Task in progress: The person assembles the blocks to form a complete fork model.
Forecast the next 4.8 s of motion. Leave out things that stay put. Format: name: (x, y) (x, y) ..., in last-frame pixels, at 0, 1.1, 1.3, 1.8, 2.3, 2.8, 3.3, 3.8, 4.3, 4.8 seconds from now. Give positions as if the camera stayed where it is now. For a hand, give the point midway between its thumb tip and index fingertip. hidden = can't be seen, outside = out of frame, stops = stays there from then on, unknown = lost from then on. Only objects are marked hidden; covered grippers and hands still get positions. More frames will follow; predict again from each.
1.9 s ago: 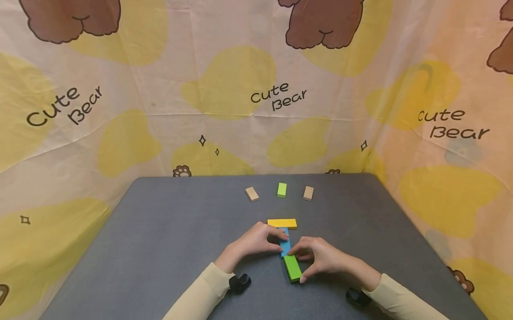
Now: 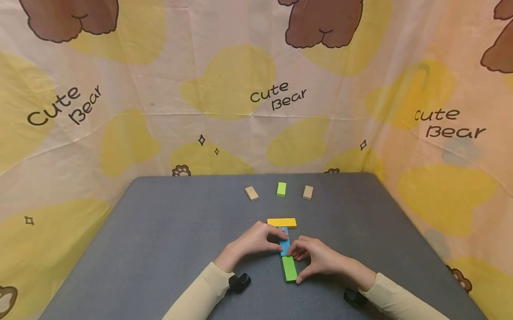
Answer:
right hand: (289, 268) (288, 269) (288, 269) (288, 268) (288, 268) (295, 249) (307, 211) (310, 196) stops

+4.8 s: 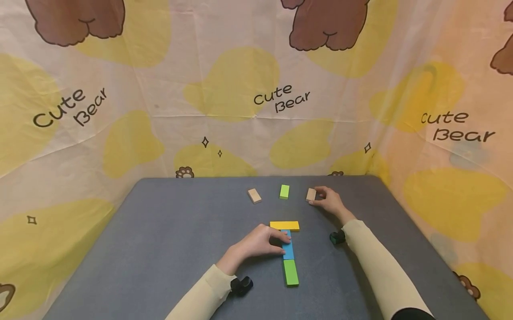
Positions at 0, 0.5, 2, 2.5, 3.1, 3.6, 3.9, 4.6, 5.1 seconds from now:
small plain wooden block: (311, 195) (311, 195) (313, 196) (312, 195) (310, 193) (305, 196) (301, 199) (299, 206) (298, 210)
right hand: (311, 196) (310, 196) (312, 196) (312, 196) (308, 194) (303, 197) (299, 200) (297, 207) (295, 211)

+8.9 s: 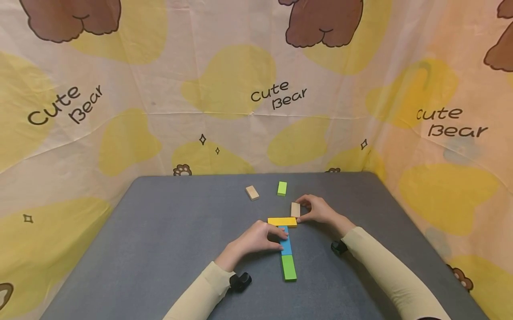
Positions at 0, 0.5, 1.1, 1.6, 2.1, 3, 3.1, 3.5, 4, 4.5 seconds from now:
right hand: (293, 213) (294, 210) (293, 194) (284, 187) stops

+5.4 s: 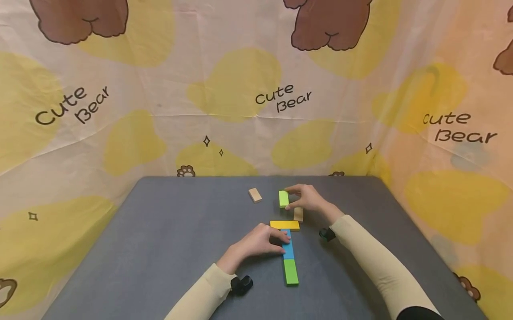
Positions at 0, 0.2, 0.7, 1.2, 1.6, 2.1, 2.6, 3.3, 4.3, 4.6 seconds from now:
small lime green block: (284, 198) (282, 201) (282, 206) (283, 209) stops
right hand: (282, 199) (281, 202) (282, 207) (281, 210) stops

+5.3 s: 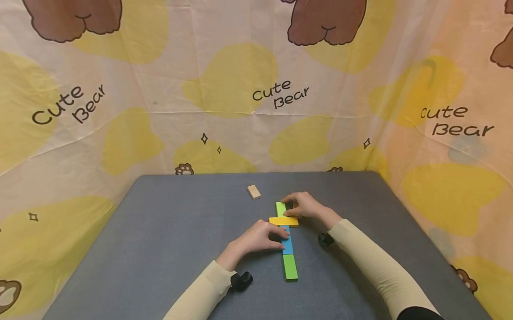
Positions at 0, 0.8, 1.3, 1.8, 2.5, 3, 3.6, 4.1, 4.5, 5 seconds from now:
right hand: (279, 209) (280, 206) (288, 208) (291, 213) stops

